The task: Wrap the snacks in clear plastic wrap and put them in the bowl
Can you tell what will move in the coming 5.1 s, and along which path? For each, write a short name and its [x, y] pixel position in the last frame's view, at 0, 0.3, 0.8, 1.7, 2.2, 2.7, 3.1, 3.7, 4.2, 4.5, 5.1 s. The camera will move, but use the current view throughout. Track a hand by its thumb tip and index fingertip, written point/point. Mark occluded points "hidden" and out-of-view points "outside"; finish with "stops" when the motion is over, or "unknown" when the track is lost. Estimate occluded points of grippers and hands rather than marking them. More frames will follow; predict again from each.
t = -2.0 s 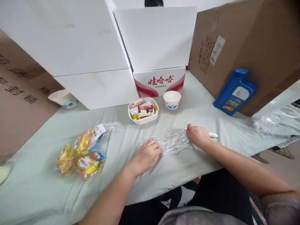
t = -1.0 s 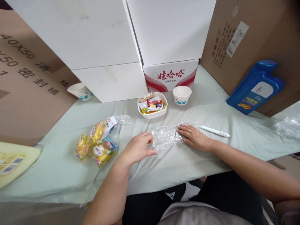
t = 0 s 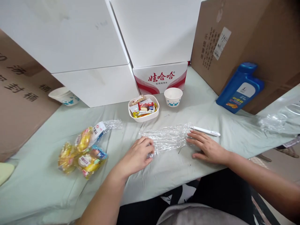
clear plastic wrap sheet: [167, 138] [169, 141] [170, 140] [165, 142] [181, 164] [174, 147] [173, 143] [170, 138] [160, 141] [162, 137] [166, 144]
left hand: [151, 156]/[153, 154] [145, 149]/[146, 151] [146, 146]/[146, 148] [155, 145]/[157, 139] [172, 160]/[177, 150] [173, 167]/[180, 157] [166, 157]/[172, 153] [171, 149]/[163, 130] [161, 139]/[159, 129] [165, 141]/[159, 129] [166, 142]/[164, 134]
right hand: [192, 157]/[186, 140] [194, 148]/[190, 146] [197, 141]/[194, 144] [180, 162]/[174, 143] [200, 180]/[190, 183] [169, 137]/[168, 132] [170, 132]/[172, 130] [176, 121]/[178, 119] [167, 154]/[163, 156] [168, 142]/[166, 142] [165, 139]/[165, 138]

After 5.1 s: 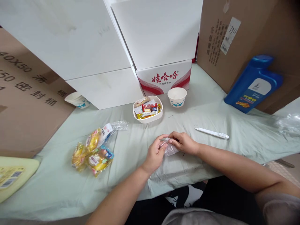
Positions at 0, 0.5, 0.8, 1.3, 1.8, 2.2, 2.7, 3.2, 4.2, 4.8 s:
clear plastic wrap sheet: [169, 146] [167, 141] [172, 97] [176, 94] [177, 95] [177, 95] [177, 95] [177, 95] hidden hidden
clear plastic wrap sheet: [116, 127] [116, 127] [116, 127] [116, 127] [116, 127] [119, 129] [119, 127] [110, 133] [176, 141] [172, 142]
blue and white snack packet: [106, 132] [106, 132] [106, 132] [106, 132] [106, 132] [111, 132] [119, 133] [112, 136] [176, 141] [172, 142]
white utility knife: [212, 133] [212, 133] [212, 133] [212, 133] [212, 133] [206, 134] [208, 134] [208, 134] [204, 134] [204, 133]
left hand: [169, 144]/[168, 136] [164, 140]/[162, 139] [159, 137]/[158, 135] [167, 144]/[167, 142] [138, 134]/[137, 125] [119, 129]/[117, 125] [118, 122]/[121, 121] [112, 132]/[109, 131] [176, 148]/[168, 127] [160, 135]/[159, 135]
right hand: [168, 141]/[168, 140] [169, 147]/[167, 134] [175, 98]/[176, 92] [174, 95]/[178, 90] [204, 131]/[205, 128] [208, 136]/[207, 130] [209, 136]/[207, 130] [209, 136]/[207, 130] [208, 135]/[200, 133] [206, 130]/[203, 131]

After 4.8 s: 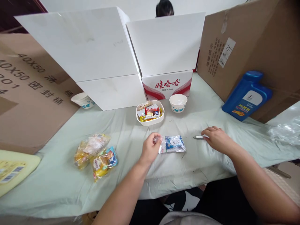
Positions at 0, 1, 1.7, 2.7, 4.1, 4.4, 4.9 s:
clear plastic wrap sheet: [172, 144] [174, 138] [169, 139] [169, 136] [176, 146] [170, 144] [173, 149]
blue and white snack packet: [172, 144] [171, 139] [169, 140] [170, 136] [173, 140] [171, 139] [169, 133]
white utility knife: [202, 137] [213, 138] stops
left hand: [161, 138]/[160, 137] [163, 144]/[163, 136] [152, 135]/[154, 135] [157, 140]/[158, 133] [159, 143]/[150, 128] [162, 147]/[160, 135] [166, 166]/[163, 133]
right hand: [205, 135]/[201, 136] [192, 128]/[189, 125] [187, 130]/[184, 130] [181, 134]/[177, 128] [185, 135]/[181, 130] [177, 145]/[173, 136] [172, 140]/[168, 130]

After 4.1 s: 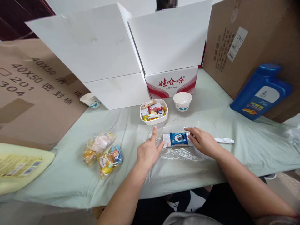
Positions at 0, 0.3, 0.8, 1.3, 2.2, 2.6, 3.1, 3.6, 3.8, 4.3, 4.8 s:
clear plastic wrap sheet: [180, 146] [174, 143] [177, 148] [177, 142] [177, 152] [177, 153] [178, 151] [176, 155] [174, 155] [174, 149] [173, 145]
blue and white snack packet: [177, 139] [175, 139] [173, 133] [162, 95] [162, 105] stops
left hand: [162, 142]/[154, 127] [165, 147]/[163, 135] [170, 166]/[167, 132] [171, 164]/[167, 133] [168, 170]/[165, 154] [159, 169]/[157, 169] [160, 159]/[155, 157] [161, 157]/[157, 155] [161, 157]/[157, 155] [156, 149]/[154, 146] [150, 139]/[150, 140]
right hand: [190, 135]/[185, 130] [181, 145]/[177, 135] [176, 140]/[172, 129] [164, 99]/[166, 94] [170, 147]/[169, 144] [202, 190]/[191, 167] [202, 160]/[206, 158] [192, 141]/[190, 143] [188, 163]/[184, 157] [192, 136]/[193, 135] [193, 132]/[192, 132]

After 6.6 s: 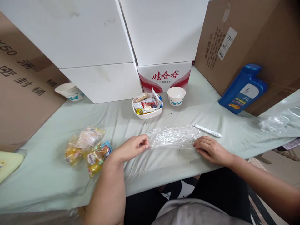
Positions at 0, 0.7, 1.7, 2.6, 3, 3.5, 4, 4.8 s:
clear plastic wrap sheet: [172, 137] [171, 140] [175, 133] [172, 133] [176, 142] [176, 141] [175, 140] [173, 92]
left hand: [147, 146]/[146, 147] [146, 135]/[143, 135] [181, 165]/[185, 146] [170, 145]/[173, 145] [169, 146]/[175, 144] [168, 147]/[176, 148] [173, 150]/[177, 150] [170, 143]/[173, 143]
right hand: [198, 149]/[195, 150] [195, 134]/[197, 134] [178, 122]/[174, 124] [181, 151]/[176, 146] [180, 167]/[175, 157] [178, 137]/[175, 137] [176, 135]/[176, 132] [176, 89]/[175, 89]

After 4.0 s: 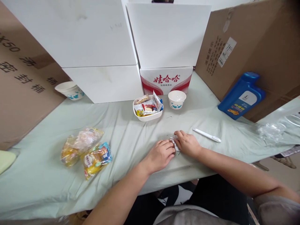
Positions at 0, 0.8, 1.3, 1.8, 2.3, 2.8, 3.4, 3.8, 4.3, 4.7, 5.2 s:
clear plastic wrap sheet: [174, 143] [174, 95] hidden hidden hidden hidden hidden hidden hidden hidden hidden
white utility knife: [207, 135] [207, 135] [207, 135] [194, 132] [176, 136] [187, 126] [195, 133] [211, 126] stops
yellow snack in clear wrap: [88, 137] [88, 137] [88, 137] [88, 137] [89, 137] [167, 130] [174, 142] [171, 144] [175, 135] [178, 137] [179, 138]
left hand: [173, 153]/[176, 153] [169, 146]/[173, 147] [171, 150]/[172, 149] [171, 148]/[173, 147] [92, 141]/[87, 138] [158, 134]/[163, 130] [167, 145]/[168, 133] [166, 141]/[167, 142] [169, 143]/[169, 134] [164, 139]/[166, 140] [165, 148]/[168, 154]
right hand: [175, 138]/[175, 135] [177, 93]/[176, 93] [175, 96]/[175, 95] [198, 133]/[197, 135] [177, 136]/[175, 135] [185, 129]/[182, 126] [195, 136]/[190, 136] [176, 147]/[172, 135] [186, 137]/[184, 137] [197, 132]/[195, 130] [189, 134]/[187, 135]

